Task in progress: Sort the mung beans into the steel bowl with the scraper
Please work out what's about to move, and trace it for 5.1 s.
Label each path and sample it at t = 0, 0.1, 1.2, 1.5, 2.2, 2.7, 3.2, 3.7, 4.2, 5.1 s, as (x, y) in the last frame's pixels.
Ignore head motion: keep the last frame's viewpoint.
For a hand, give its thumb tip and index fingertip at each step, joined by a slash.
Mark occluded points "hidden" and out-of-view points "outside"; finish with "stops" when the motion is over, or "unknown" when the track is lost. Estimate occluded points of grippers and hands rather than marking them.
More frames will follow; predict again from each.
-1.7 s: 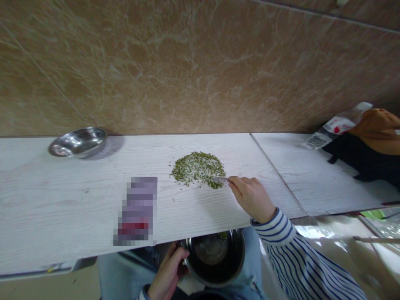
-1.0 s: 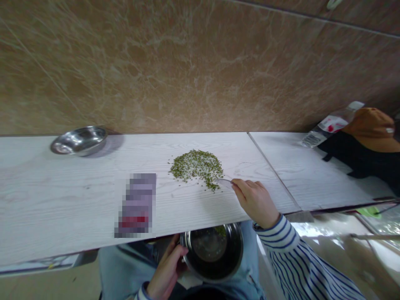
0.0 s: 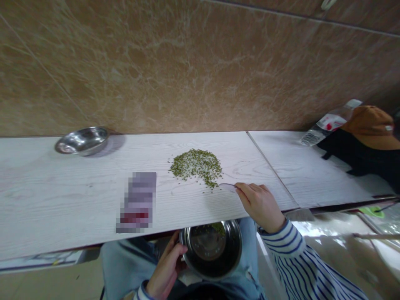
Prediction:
small clear scraper: (227, 187) (227, 188) (227, 198) (229, 184) (225, 188) (224, 182) (228, 177) (231, 185) (223, 184) (222, 189)
right hand: (239, 191)/(235, 188) (238, 192)/(234, 189) (239, 204)/(235, 200) (239, 189)/(236, 186) (237, 192)/(233, 190) (235, 185)/(231, 183) (237, 181)/(234, 179) (242, 190)/(238, 187) (234, 188)/(230, 185) (233, 192)/(228, 190)

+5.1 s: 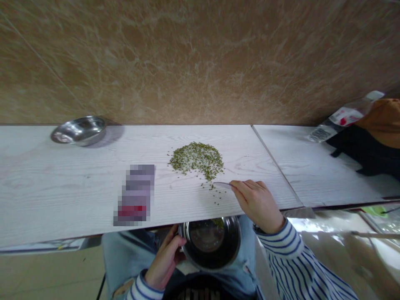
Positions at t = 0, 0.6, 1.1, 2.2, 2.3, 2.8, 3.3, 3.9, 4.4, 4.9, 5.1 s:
deep steel bowl: (209, 241) (209, 241) (209, 241) (206, 242) (207, 243) (212, 245) (208, 247) (200, 246) (213, 249) stops
small clear scraper: (223, 185) (220, 183) (218, 181) (209, 194) (214, 194) (215, 192) (207, 194) (198, 211) (222, 201) (211, 220) (219, 206)
left hand: (184, 238)/(184, 221) (184, 238)/(183, 221) (183, 238)/(184, 221) (179, 240)/(179, 222) (180, 240)/(181, 222) (186, 242)/(187, 224) (181, 246)/(183, 226) (173, 246)/(176, 228) (185, 246)/(188, 227) stops
right hand: (235, 188)/(230, 185) (233, 187)/(229, 185) (230, 185)/(225, 182) (223, 193)/(218, 193) (227, 193)/(221, 192) (227, 201)/(222, 196) (219, 200)/(214, 195) (214, 214)/(205, 211) (234, 213)/(228, 205) (224, 234)/(216, 224) (232, 215)/(225, 208)

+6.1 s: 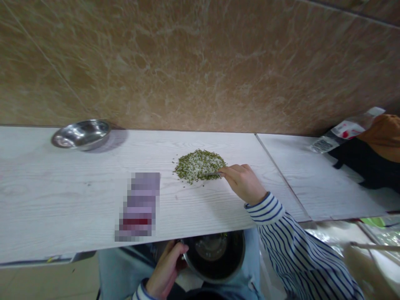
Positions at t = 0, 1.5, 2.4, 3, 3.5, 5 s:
small clear scraper: (214, 173) (216, 192) (230, 196) (225, 197) (224, 202) (223, 200)
left hand: (186, 245)/(187, 237) (190, 250)/(190, 235) stops
right hand: (223, 174)/(219, 171) (230, 196)/(223, 192) (243, 205)/(237, 198) (239, 205)/(232, 199) (237, 210)/(231, 203) (236, 208)/(230, 201)

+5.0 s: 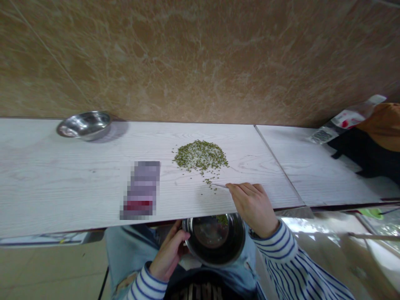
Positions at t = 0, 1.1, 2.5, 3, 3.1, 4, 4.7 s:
deep steel bowl: (214, 238) (213, 238) (204, 237) (206, 239) (207, 239) (205, 244) (199, 240)
small clear scraper: (220, 186) (216, 185) (207, 192) (210, 193) (217, 186) (200, 219) (184, 183)
left hand: (188, 232)/(189, 218) (188, 233)/(188, 217) (178, 234)/(179, 218) (180, 236)/(180, 218) (181, 236)/(182, 219) (180, 242)/(183, 225) (173, 237)/(175, 220)
right hand: (232, 192)/(227, 187) (229, 190)/(223, 184) (221, 193)/(214, 191) (225, 195)/(217, 193) (230, 192)/(223, 188) (215, 229)/(205, 221) (194, 187)/(191, 182)

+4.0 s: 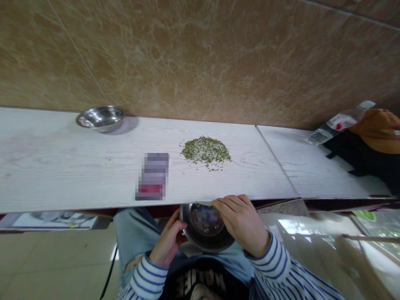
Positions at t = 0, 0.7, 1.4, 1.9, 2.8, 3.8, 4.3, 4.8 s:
deep steel bowl: (209, 226) (204, 223) (205, 221) (209, 222) (209, 223) (211, 222) (215, 223) (217, 224)
small clear scraper: (206, 203) (191, 172) (205, 152) (213, 150) (221, 143) (230, 145) (228, 158) (234, 162)
left hand: (187, 223)/(189, 210) (180, 219)/(182, 206) (181, 214)/(182, 203) (185, 214)/(185, 203) (185, 214)/(184, 203) (188, 215)/(185, 204) (191, 216)/(189, 204) (194, 216)/(193, 206)
right hand: (219, 210)/(211, 204) (201, 175)/(197, 172) (213, 152)/(212, 151) (221, 150)/(218, 149) (229, 144)/(227, 143) (236, 147)/(234, 146) (235, 161)/(232, 158) (240, 167)/(237, 164)

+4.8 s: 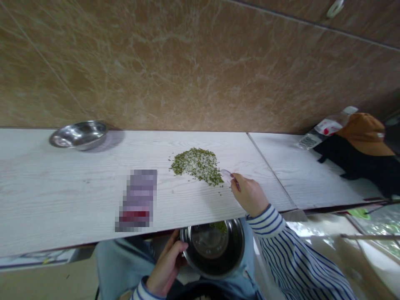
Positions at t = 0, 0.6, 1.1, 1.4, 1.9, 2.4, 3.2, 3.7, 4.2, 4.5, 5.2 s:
small clear scraper: (226, 175) (231, 184) (232, 168) (224, 176) (219, 191) (231, 196) (229, 202) (226, 203) (223, 205) (221, 207) (212, 202)
left hand: (186, 241)/(185, 226) (188, 245)/(188, 226) (184, 245)/(183, 227) (184, 246)/(184, 228) (186, 247)/(186, 229) (188, 246)/(187, 229) (188, 248)/(187, 229) (184, 250)/(183, 229) (182, 251)/(181, 229) (181, 251)/(180, 230) (178, 251)/(179, 230)
right hand: (234, 180)/(230, 177) (238, 192)/(234, 186) (240, 175)/(237, 171) (233, 180)/(230, 177) (231, 196)/(225, 190) (241, 204)/(237, 198) (241, 210)/(234, 203) (238, 211)/(231, 204) (237, 211)/(230, 205) (235, 213)/(228, 206) (224, 208)/(219, 202)

